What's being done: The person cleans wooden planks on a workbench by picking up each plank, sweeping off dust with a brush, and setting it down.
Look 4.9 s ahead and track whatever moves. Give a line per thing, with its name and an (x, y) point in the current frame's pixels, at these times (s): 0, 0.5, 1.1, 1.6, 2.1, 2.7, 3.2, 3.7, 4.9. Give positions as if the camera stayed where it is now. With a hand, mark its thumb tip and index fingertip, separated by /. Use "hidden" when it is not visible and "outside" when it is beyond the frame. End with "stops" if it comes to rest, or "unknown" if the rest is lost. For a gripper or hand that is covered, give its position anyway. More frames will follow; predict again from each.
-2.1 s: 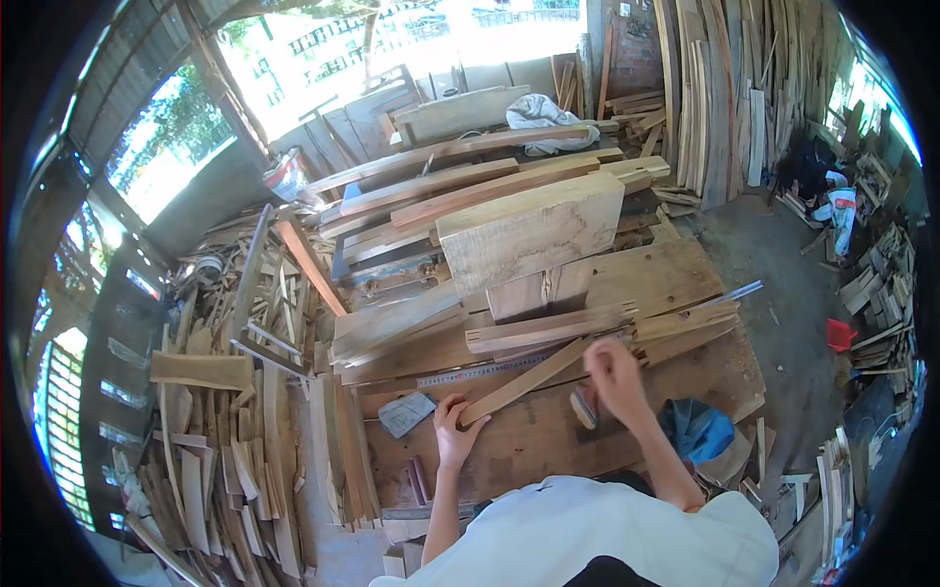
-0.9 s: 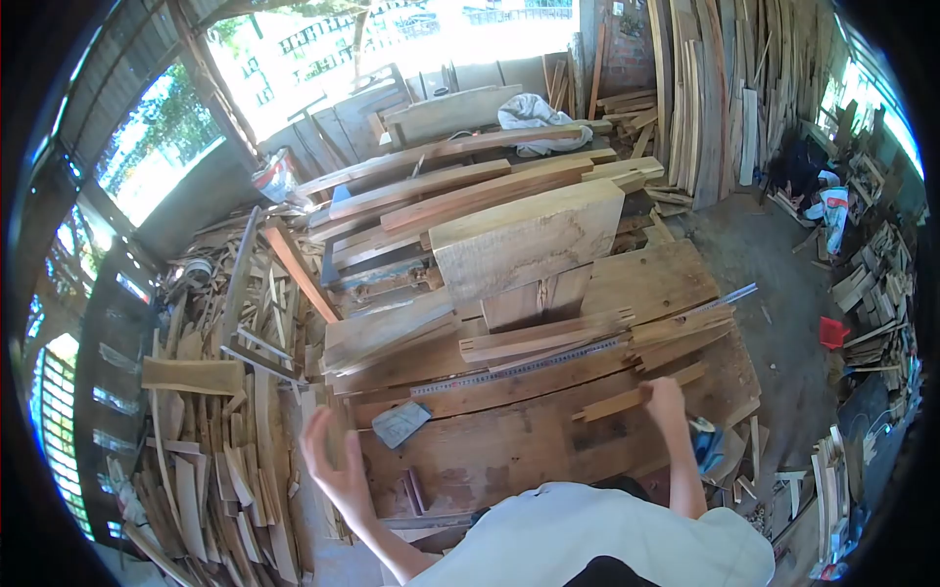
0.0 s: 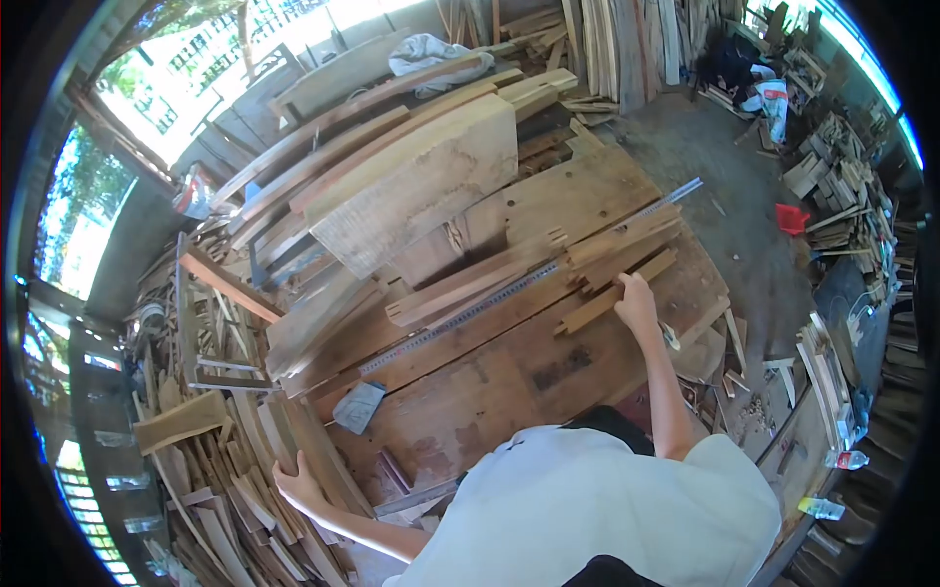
pale wooden plank with pencil marks: (288, 452) (272, 465) (458, 383) (476, 364) stops
paintbrush with wooden handle: (667, 335) (667, 334) (669, 335) (623, 324) (556, 307) (429, 399) (491, 351) (502, 326) (451, 399)
left hand: (299, 452)/(273, 457) (285, 460)/(263, 473) (474, 394)/(454, 363) (494, 370)/(480, 344) (517, 397)/(505, 405) (508, 387)/(496, 402) (509, 389)/(499, 399) (508, 389)/(500, 397) outside
right hand: (622, 300)/(616, 283) (623, 296)/(617, 282) (624, 298)/(617, 280) (621, 296)/(616, 281) (548, 275)/(560, 287) (407, 437)/(412, 429) (515, 307)/(511, 327) (486, 361)/(493, 359) (463, 389)/(467, 393)

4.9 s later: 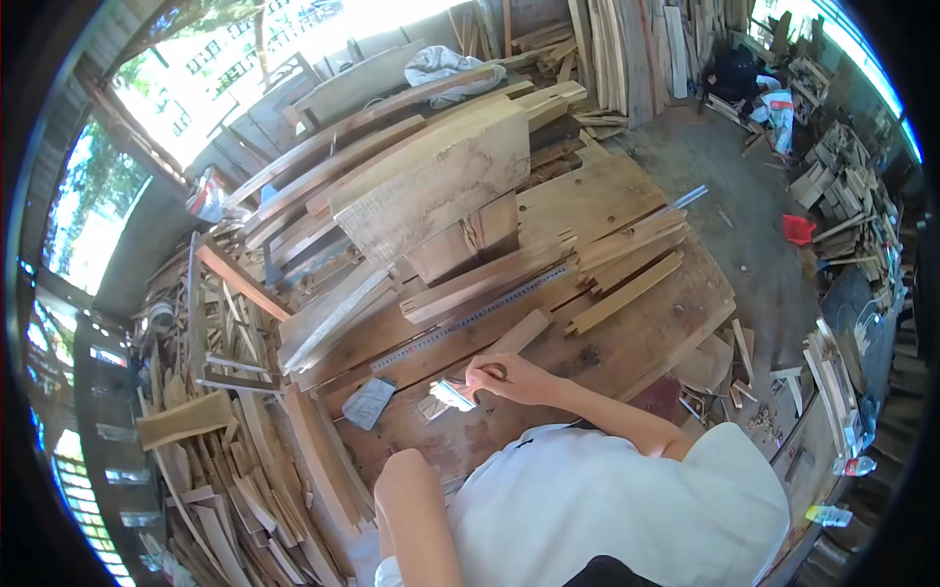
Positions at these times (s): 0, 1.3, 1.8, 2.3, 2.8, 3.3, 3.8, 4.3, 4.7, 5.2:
paintbrush with wooden handle: (463, 390) (410, 438) (548, 317) (451, 395) (517, 342) (488, 343) (456, 391) (549, 311) (418, 425) (526, 333)
left hand: outside (526, 368)/(547, 374) (523, 368)/(550, 372) (528, 378)/(545, 376) (523, 368)/(549, 371) (526, 377)/(546, 375) (519, 373)/(548, 374) stops
right hand: (474, 380)/(478, 385) (429, 445)/(429, 440) (568, 286)/(567, 300) (452, 433)/(453, 429) (535, 316)/(530, 327) (486, 386)/(481, 375) (477, 373)/(470, 377) (555, 305)/(555, 304) (440, 449)/(439, 438) (550, 297)/(543, 309)

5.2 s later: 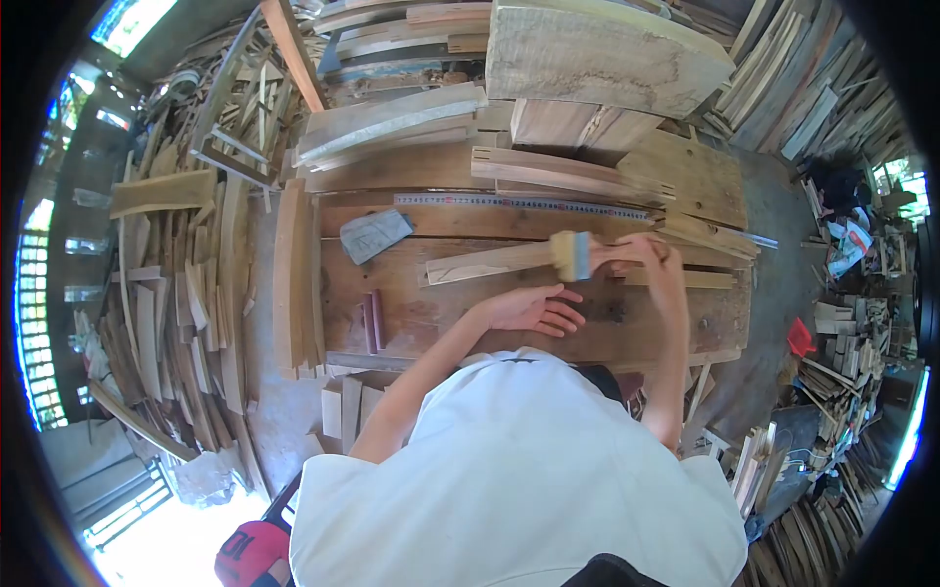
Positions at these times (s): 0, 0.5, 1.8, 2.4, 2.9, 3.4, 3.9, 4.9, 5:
pale wooden plank with pencil marks: (513, 258) (513, 258) (542, 266) (536, 269) (536, 269) (536, 269) (536, 269) (534, 261) (537, 260)
paintbrush with wooden handle: (590, 255) (645, 248) (606, 235) (496, 299) (643, 230) (498, 295) (531, 288) (612, 249) (635, 259)
left hand: (560, 285)/(581, 302) (532, 294)/(532, 279) (517, 287)/(512, 260) (435, 235)/(452, 236) (459, 241)/(465, 240) (459, 241)/(464, 240) (458, 241)/(463, 239) (484, 285)/(492, 236) (486, 282)/(481, 229)
right hand: (637, 237)/(621, 243) (683, 246)/(669, 245) (607, 249)/(612, 251) (527, 278)/(517, 280) (631, 237)/(636, 234) (494, 324)/(497, 316) (561, 271)/(557, 270) (629, 253)/(630, 247) (647, 248)/(649, 247)

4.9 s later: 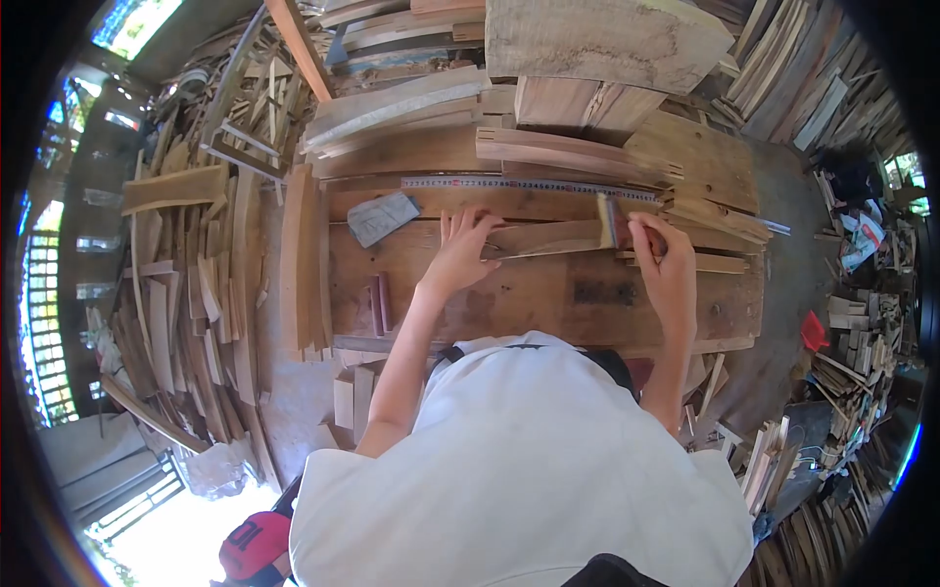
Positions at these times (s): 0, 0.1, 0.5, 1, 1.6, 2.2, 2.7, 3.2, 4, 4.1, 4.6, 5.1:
pale wooden plank with pencil marks: (539, 238) (542, 236) (538, 235) (540, 229) (539, 232) (523, 228) (519, 228) (531, 219) (527, 224) stops
paintbrush with wooden handle: (618, 225) (643, 235) (612, 225) (482, 250) (657, 235) (634, 215) (523, 232) (482, 249) (498, 235) (458, 252) (598, 218) (633, 221)
left hand: (492, 266)/(499, 217) (494, 263)/(487, 209) (469, 264)/(451, 231) (464, 260)/(448, 233) (446, 251)/(442, 246) (434, 248)/(433, 253) stops
right hand: (636, 228)/(637, 223) (655, 223)/(657, 223) (590, 235)/(598, 238) (499, 254)/(496, 245) (697, 229)/(685, 230) (661, 206)/(654, 205) (501, 279)/(502, 265) (507, 246)/(500, 239) (485, 292)/(485, 277) (464, 294)/(465, 282) (635, 210)/(626, 209) (659, 205)/(654, 213)

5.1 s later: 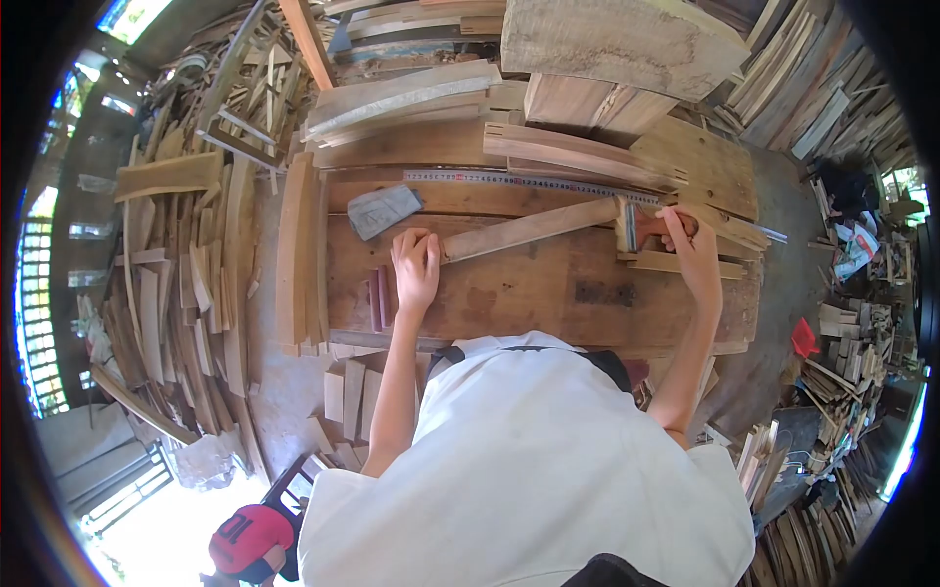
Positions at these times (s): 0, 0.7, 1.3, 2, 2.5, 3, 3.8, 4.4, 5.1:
brown wooden plank with notched ends: (677, 263) (677, 263) (677, 263) (677, 263) (677, 263) (677, 263) (677, 263) (677, 263) (703, 261)
pale wooden plank with pencil marks: (530, 227) (528, 224) (530, 227) (526, 229) (531, 223) (701, 253) (722, 234) stops
paintbrush with wooden handle: (639, 225) (463, 262) (462, 265) (632, 262) (656, 266) (757, 330) (777, 297) (749, 322) hidden
left hand: (434, 239)/(434, 247) (410, 236)/(425, 243) (413, 235)/(427, 246) (413, 236)/(427, 248) (391, 241)/(412, 228) (405, 237)/(425, 228) (413, 235)/(429, 227) stops
right hand: (666, 210)/(660, 217) (489, 266)/(482, 255) (486, 261)/(482, 256) (537, 238)/(527, 203) (546, 239)/(543, 205) (706, 268)/(707, 241) (736, 250)/(733, 208) (703, 265)/(716, 246) (715, 274)/(735, 277)

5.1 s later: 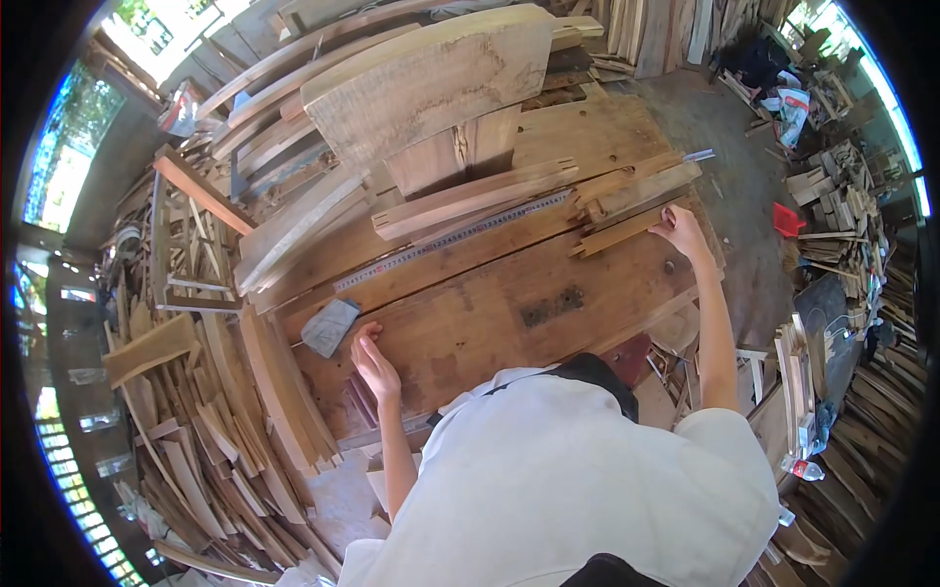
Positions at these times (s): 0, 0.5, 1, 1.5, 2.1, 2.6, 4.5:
tan wooden plank: (273, 392) (273, 392) (273, 392) (269, 377) (269, 374) (370, 345) hidden
left hand: (362, 337)/(375, 326) (361, 337)/(375, 327) (358, 333)/(362, 325) (267, 370)/(254, 367) (274, 371)/(253, 372) (384, 348)/(353, 320) (501, 287)/(486, 261)
right hand: (650, 230)/(670, 222) (658, 227)/(678, 217) (658, 226)/(676, 216) (663, 225)/(679, 215) (664, 223)/(679, 214) (665, 222)/(680, 215) (670, 213)/(672, 205)

